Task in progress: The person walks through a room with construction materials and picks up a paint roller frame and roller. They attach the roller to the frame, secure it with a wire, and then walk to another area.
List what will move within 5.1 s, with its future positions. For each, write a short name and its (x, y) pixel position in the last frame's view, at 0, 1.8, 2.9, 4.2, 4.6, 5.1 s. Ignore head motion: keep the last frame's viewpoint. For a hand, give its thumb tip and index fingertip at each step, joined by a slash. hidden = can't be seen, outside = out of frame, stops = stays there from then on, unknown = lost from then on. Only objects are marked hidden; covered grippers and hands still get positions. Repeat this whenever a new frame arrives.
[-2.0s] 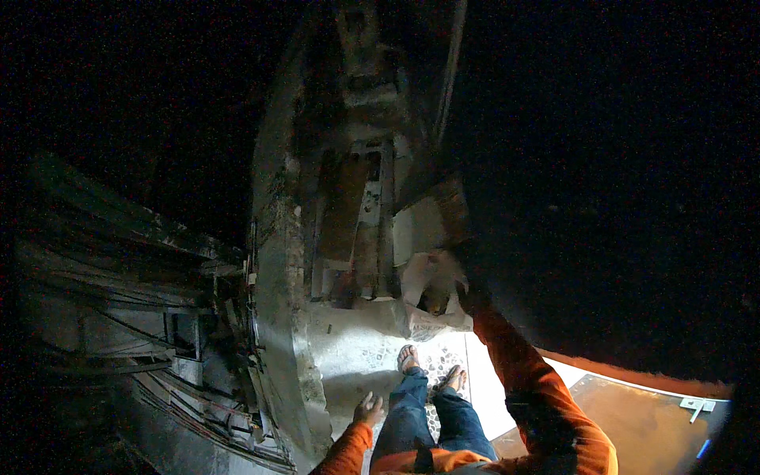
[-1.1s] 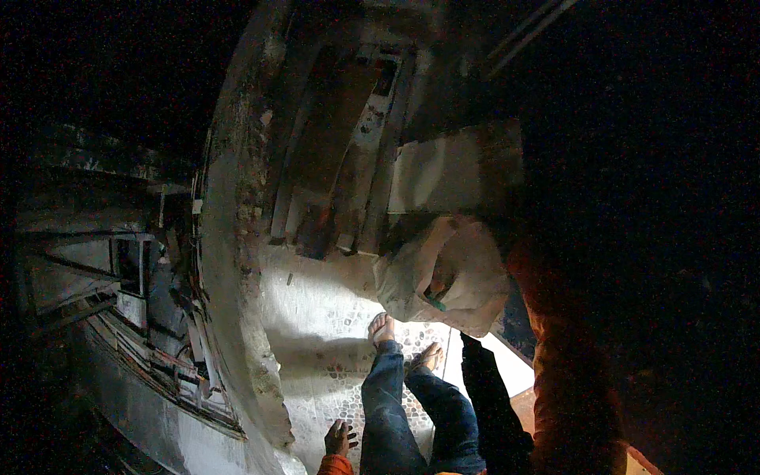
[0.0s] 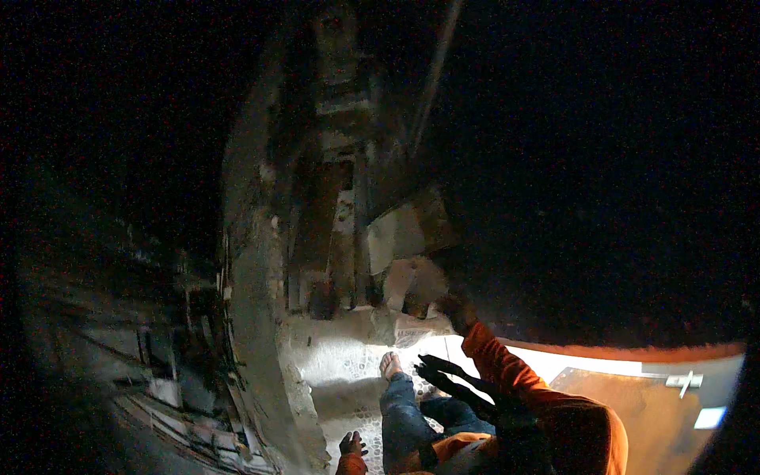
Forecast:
left hand: (355, 429)/(349, 430) (567, 262)/(556, 254) (636, 269)/(631, 264) (651, 295)/(648, 291) (657, 320)/(655, 320) (669, 325)/(666, 319)
right hand: (447, 293)/(443, 286) (616, 351)/(611, 358) (617, 379)/(612, 389) (641, 379)/(634, 387) (630, 384)/(623, 390) (607, 395)/(600, 399)

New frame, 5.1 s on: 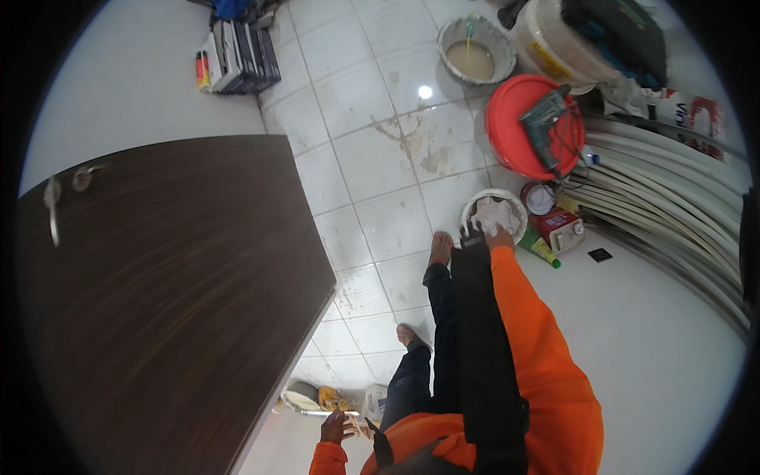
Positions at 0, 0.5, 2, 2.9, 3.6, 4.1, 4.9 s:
white cloth rag: (494, 215) (500, 218) (278, 411) (308, 445) (332, 445) (333, 451) (338, 437)
left hand: (343, 412)/(341, 407) (350, 416)/(348, 415) (282, 407)/(281, 394) (310, 436)/(301, 430) (324, 435)/(321, 428) (326, 455)/(321, 448) (334, 429)/(331, 418)
right hand: (486, 232)/(497, 224) (506, 221)/(511, 216) (307, 426)/(296, 413) (313, 454)/(304, 453) (336, 454)/(317, 461) (343, 449)/(323, 455) (349, 450)/(343, 448)

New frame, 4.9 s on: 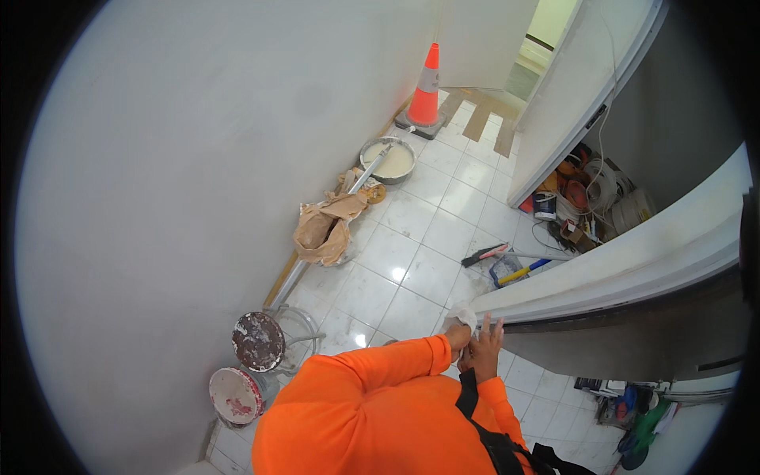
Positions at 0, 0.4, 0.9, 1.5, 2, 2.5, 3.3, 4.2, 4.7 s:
white cloth rag: (467, 323) (470, 328) (473, 337) (482, 334) (504, 347) (523, 344) (516, 347) (463, 448) outside
left hand: (473, 325)/(477, 328) (474, 310)/(483, 313) (483, 324)/(486, 329) (484, 331)/(491, 336) (494, 356)/(500, 358) (503, 368)/(511, 367) (503, 362)/(504, 366) (474, 344)/(466, 334) (443, 336)/(437, 325)
right hand: (467, 345)/(468, 334) (483, 340)/(486, 328) (473, 345)/(486, 320) (483, 350)/(509, 325) (489, 372)/(533, 348) (506, 377)/(546, 352) (509, 373)/(535, 346) (479, 455)/(473, 457) outside

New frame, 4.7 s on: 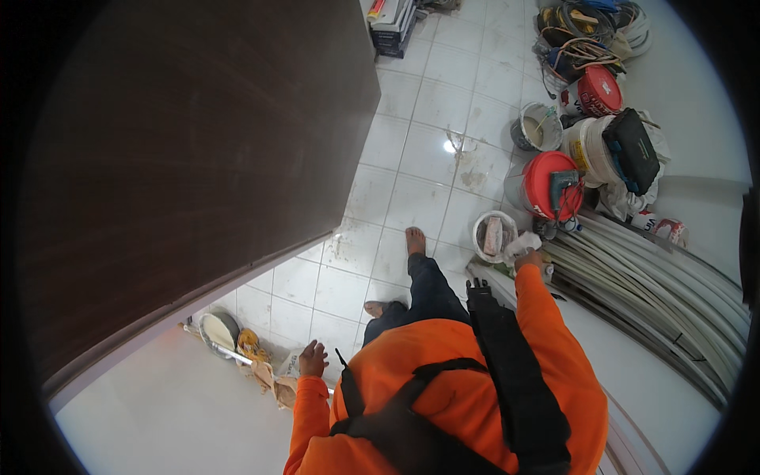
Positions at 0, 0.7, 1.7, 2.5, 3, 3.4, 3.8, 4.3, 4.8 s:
paint roller frame wired to a long metal pole: (228, 353) (228, 353) (228, 353) (228, 353) (228, 353) (221, 361) (206, 384) (200, 427) (162, 461)
left hand: (320, 344)/(316, 339) (328, 386)/(327, 382) (303, 392)/(310, 386) (252, 390)/(257, 389) (229, 393)/(243, 390) (245, 387)/(258, 384) (271, 396)/(282, 392) (275, 408)/(287, 405) (196, 433)/(202, 450)
right hand: (518, 257)/(524, 251) (424, 238)/(423, 229) (211, 302)/(212, 295) (209, 318)/(211, 315) (208, 323)/(212, 316) (193, 343)/(197, 340) (170, 356)/(173, 354) (149, 396)/(151, 392) (115, 416)/(118, 417)

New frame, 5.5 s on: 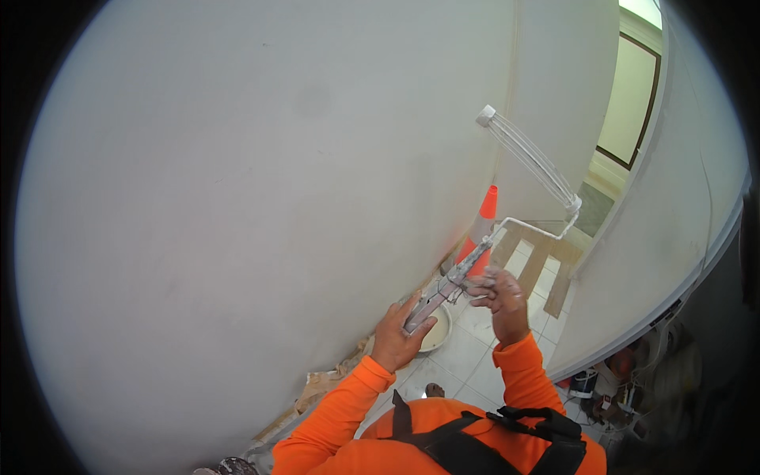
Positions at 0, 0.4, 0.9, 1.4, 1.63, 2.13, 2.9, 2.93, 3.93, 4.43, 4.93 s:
paint roller frame wired to a long metal pole: (442, 291) (458, 301) (454, 306) (459, 307) (463, 303) (465, 312) (462, 307) (462, 308) (471, 319) stops
left hand: (431, 321)/(417, 296) (451, 331)/(436, 302) (448, 337)/(434, 308) (456, 335)/(445, 304) (460, 335)/(450, 305) (457, 339)/(445, 308) (458, 332)/(446, 302) (459, 332)/(446, 302) (467, 343)/(453, 314) stops
right hand: (504, 273)/(489, 267) (482, 302)/(480, 294) (476, 311)/(475, 302) (484, 309)/(481, 301) (501, 294)/(494, 288) (507, 284)/(501, 284) (489, 301)/(489, 299) (489, 302)/(490, 300) (493, 319)/(490, 313) (501, 319)/(501, 313) (516, 298)/(511, 299)

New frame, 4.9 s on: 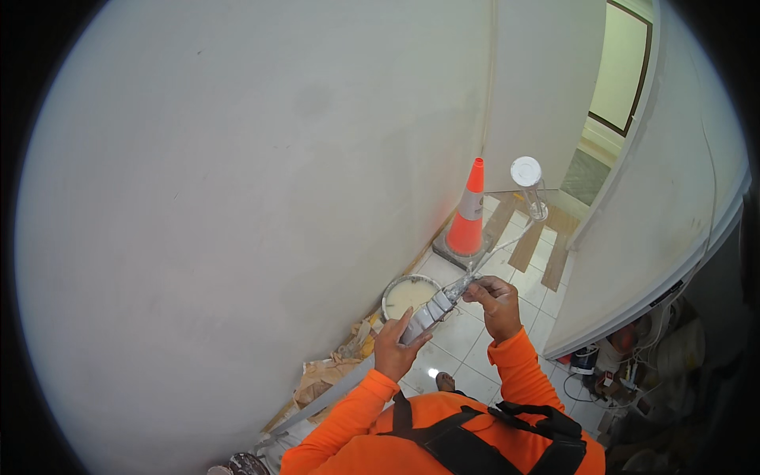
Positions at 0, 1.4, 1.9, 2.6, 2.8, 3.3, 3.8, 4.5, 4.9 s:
paint roller frame wired to a long metal pole: (436, 309) (441, 307) (445, 311) (444, 313) (445, 313) (445, 312) (442, 317) (440, 323) (440, 326)
left hand: (430, 336)/(412, 308) (431, 340)/(416, 309) (434, 347)/(422, 314) (434, 348)/(424, 317) (434, 349)/(425, 318) (434, 346)/(423, 316) (429, 345)/(416, 329) stops
right hand: (473, 285)/(470, 285) (496, 268)/(481, 286) (495, 277)/(485, 291) (493, 279)/(483, 295) (495, 282)/(485, 294) (498, 284)/(483, 290) (482, 284)/(486, 281) (468, 308)/(469, 305) (484, 296)/(476, 307)

